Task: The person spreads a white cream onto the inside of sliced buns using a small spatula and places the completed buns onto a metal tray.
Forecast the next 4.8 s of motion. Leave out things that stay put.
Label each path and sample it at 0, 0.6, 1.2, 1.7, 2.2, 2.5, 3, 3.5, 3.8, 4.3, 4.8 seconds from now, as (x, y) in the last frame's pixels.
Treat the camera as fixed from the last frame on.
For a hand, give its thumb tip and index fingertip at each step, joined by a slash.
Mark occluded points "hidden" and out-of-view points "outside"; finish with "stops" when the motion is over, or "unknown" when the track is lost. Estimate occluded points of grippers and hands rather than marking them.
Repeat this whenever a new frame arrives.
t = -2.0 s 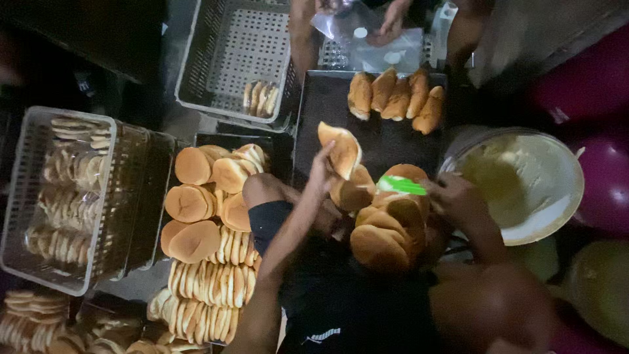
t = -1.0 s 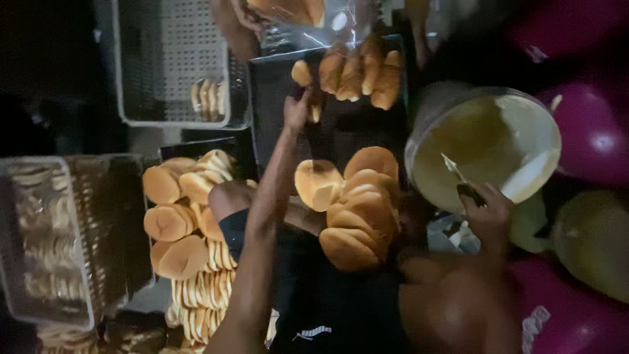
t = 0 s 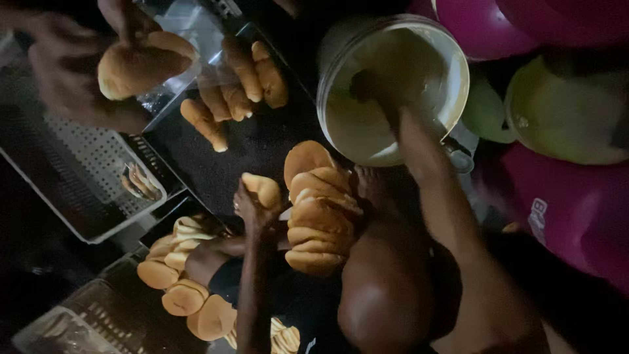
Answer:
green spatula: hidden (352, 123) (250, 219) (252, 213) (329, 161) (354, 158) (396, 136) hidden hidden hidden hidden
sliced bun: (260, 194) (221, 219) (260, 213) (250, 194) (223, 171) (243, 166) (222, 116) (216, 130) stops
sliced bun: (314, 263) (314, 263) (314, 263) (314, 263) (314, 263) (314, 263) (314, 263) (314, 263) (323, 270) (317, 249) (320, 279)
left hand: (273, 195)/(252, 181) (194, 229)/(216, 198) (212, 224)/(234, 199) (230, 214)/(240, 199) (219, 192)/(203, 182) (234, 172)/(224, 163) (214, 143)/(211, 134) (293, 273)/(265, 244) (324, 276)/(303, 261) (319, 255)/(308, 244) (326, 284)/(306, 258)
right hand: (352, 97)/(354, 86) (369, 128)/(369, 118) (270, 206)/(252, 202) (281, 215)/(252, 203) (351, 170)/(332, 157) (365, 172)/(362, 159) (405, 158)/(408, 143) (400, 96)/(404, 86) (395, 102)/(398, 94) (374, 98)/(375, 91) (370, 110)/(370, 103)

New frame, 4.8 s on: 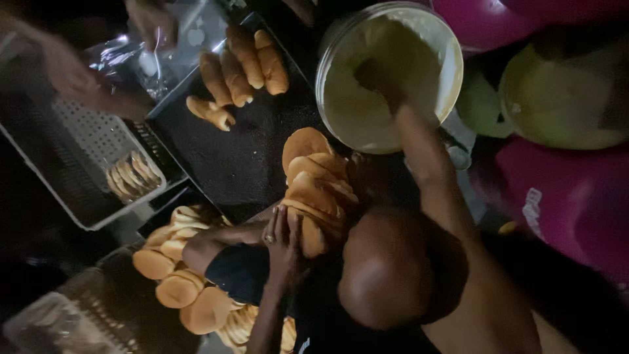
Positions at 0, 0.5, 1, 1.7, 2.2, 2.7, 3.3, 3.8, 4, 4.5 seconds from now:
green spatula: hidden (333, 134) (250, 212) (325, 124) (368, 119) (368, 112) (369, 106) (288, 169) (259, 188) (254, 193)
sliced bun: (307, 232) (249, 210) (241, 214) (184, 177) (199, 135) (197, 115) (197, 115) (197, 115) hidden hidden
sliced bun: hidden hidden hidden (282, 245) (282, 245) (292, 240) (289, 236) (224, 219) (232, 220) (241, 205)
left hand: (314, 241)/(293, 211) (217, 213)/(235, 192) (218, 204)/(237, 187) (200, 175)/(179, 170) (218, 136)/(211, 128) (295, 246)/(257, 223) (305, 250)/(288, 242) (199, 222)/(216, 188) (201, 224)/(220, 181) (222, 220)/(237, 183)
right hand: (361, 77)/(361, 72) (347, 144)/(345, 131) (270, 197)/(250, 199) (345, 135)/(330, 120) (372, 132)/(375, 119) (370, 72)/(373, 66) (390, 83)/(395, 86) (302, 171)/(305, 168) (260, 191)/(280, 186) (261, 196)/(260, 190)

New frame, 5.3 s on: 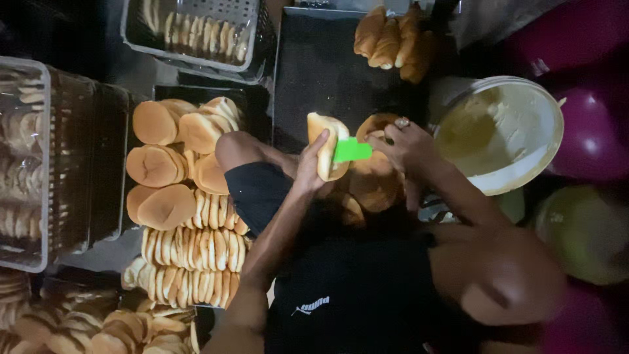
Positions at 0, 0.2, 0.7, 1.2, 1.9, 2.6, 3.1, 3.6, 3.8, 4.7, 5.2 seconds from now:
green spatula: (353, 150) (354, 147) (399, 122) (455, 144) (496, 120) (484, 136) (475, 148) (407, 120) (353, 116) (381, 113) (393, 149)
sliced bun: (328, 146) (330, 145) (308, 110) (307, 99) (374, 38) (374, 38) (374, 38) (374, 38) (374, 38) (374, 38) hidden
sliced bun: (374, 187) (374, 187) (374, 187) (374, 187) (374, 187) (336, 179) (370, 175) (338, 145) (338, 146) (324, 132) (317, 118)
left hand: (322, 131)/(338, 126) (319, 132)/(339, 129) (307, 110)/(314, 101) (311, 101)/(312, 90) (336, 152)/(332, 146) (322, 163)/(314, 144) (355, 173)/(381, 163) (320, 112)/(349, 123) (305, 108)/(348, 119) (312, 121)/(332, 119) (307, 112)/(319, 111)
right hand: (384, 145)/(367, 137) (392, 145)/(372, 134) (434, 139)/(413, 123) (465, 161)/(468, 149) (506, 144)/(512, 136) (475, 141)/(477, 137) (487, 167)/(481, 160) (424, 138)/(424, 126) (384, 126)/(376, 111) (410, 128)/(406, 122) (411, 164)/(404, 153)

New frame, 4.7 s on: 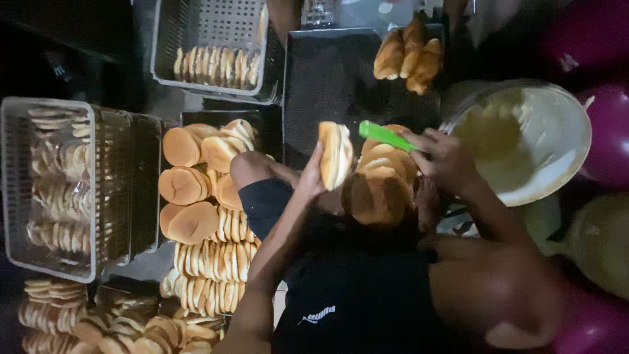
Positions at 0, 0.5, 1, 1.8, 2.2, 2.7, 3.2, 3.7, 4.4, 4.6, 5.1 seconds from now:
green spatula: (387, 137) (403, 170) (497, 189) (495, 184) (495, 182) (443, 173) (363, 173) (372, 170) (474, 179) (483, 199) (528, 176)
sliced bun: (334, 154) (328, 141) (344, 123) (371, 81) (371, 81) (371, 81) hidden hidden hidden hidden hidden
sliced bun: (378, 199) (378, 199) (378, 199) (379, 213) (389, 205) (353, 190) (343, 187) (338, 168) (322, 130) (336, 124) (389, 69)
left hand: (322, 144)/(343, 141) (319, 135)/(331, 133) (353, 124)/(352, 112) (363, 223)/(391, 207) (386, 220)/(395, 182) (357, 190)/(366, 158) (316, 164)/(348, 156) (344, 165)/(354, 161) (323, 135)/(321, 118) (344, 130)/(338, 125) (372, 205)/(378, 187)
right hand: (417, 150)/(412, 145) (422, 185)/(414, 174) (492, 201)/(491, 194) (510, 140)/(507, 146) (507, 173)/(510, 171) (461, 188)/(456, 179) (388, 174)/(377, 159) (402, 171)/(386, 157) (479, 194)/(485, 187) (478, 205)/(486, 197) (528, 194)/(535, 191)

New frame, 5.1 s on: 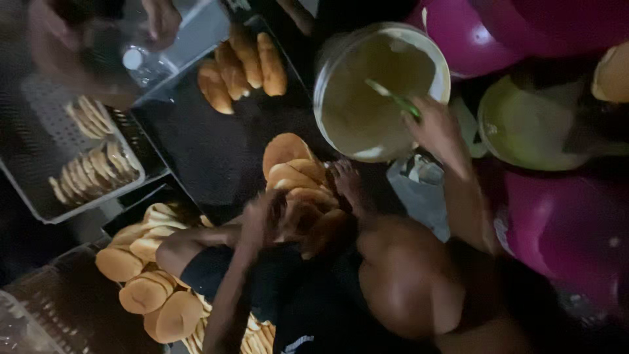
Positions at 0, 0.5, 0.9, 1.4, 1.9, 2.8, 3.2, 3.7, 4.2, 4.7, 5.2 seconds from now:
green spatula: (397, 99) (367, 118) (342, 134) (307, 157) (244, 203) (343, 135) (379, 131) (353, 146) (325, 161) (294, 178) (259, 190)
sliced bun: (325, 234) (298, 242) (276, 213) (252, 203) (241, 203) (189, 168) (215, 141) (206, 96) (206, 96) (206, 96) hidden
sliced bun: hidden hidden hidden hidden hidden (283, 224) (283, 224) (283, 224) (281, 223) (278, 198) (247, 199)
left hand: (288, 213)/(283, 193) (274, 256)/(274, 239) (307, 231)/(257, 202) (224, 196)/(243, 183) (208, 192)/(233, 180) (202, 173)/(192, 162) (217, 133)/(204, 124) (277, 211)/(247, 207) (296, 241)/(273, 203) (236, 191)/(261, 175) (231, 198)/(243, 185)
right hand: (405, 116)/(411, 107) (355, 101)/(357, 97) (362, 112)/(361, 106) (327, 160)/(321, 148) (270, 193)/(246, 189) (358, 149)/(355, 137) (384, 144)/(390, 134) (364, 90)/(368, 82) (364, 107)/(363, 99) (312, 179)/(302, 166) (281, 181)/(261, 178)

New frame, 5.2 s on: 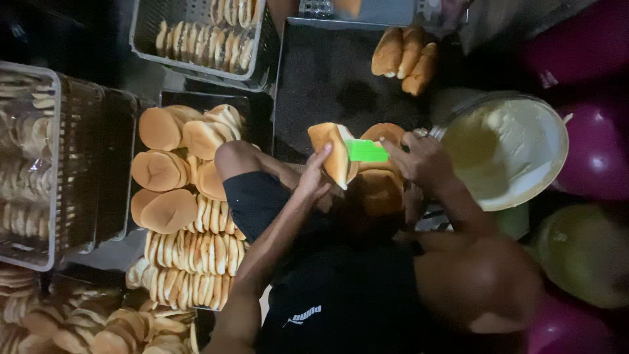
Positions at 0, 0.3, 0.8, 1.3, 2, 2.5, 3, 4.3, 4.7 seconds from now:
green spatula: (368, 150) (418, 153) (480, 209) (485, 175) (491, 136) (399, 158) (367, 164) hidden hidden
sliced bun: (333, 153) (314, 132) (331, 112) (371, 61) (371, 61) (371, 61) (371, 61) hidden hidden
sliced bun: (377, 193) (377, 193) (377, 193) (377, 193) (365, 192) (368, 171) (330, 146) (400, 58) (400, 58)
left hand: (325, 142)/(337, 140) (309, 128)/(315, 122) (334, 115)/(334, 107) (390, 166)/(387, 138) (364, 212)/(363, 183) (341, 140)/(374, 143) (335, 144)/(348, 138) (386, 168)/(382, 146) (376, 203)/(390, 189)
right hand: (391, 157)/(380, 142) (443, 169)/(445, 157) (472, 206)/(480, 200) (484, 153)/(486, 148) (489, 149)/(489, 152) (425, 174)/(420, 155) (392, 166)/(379, 152) (477, 145)/(482, 142) (466, 139)/(470, 138)

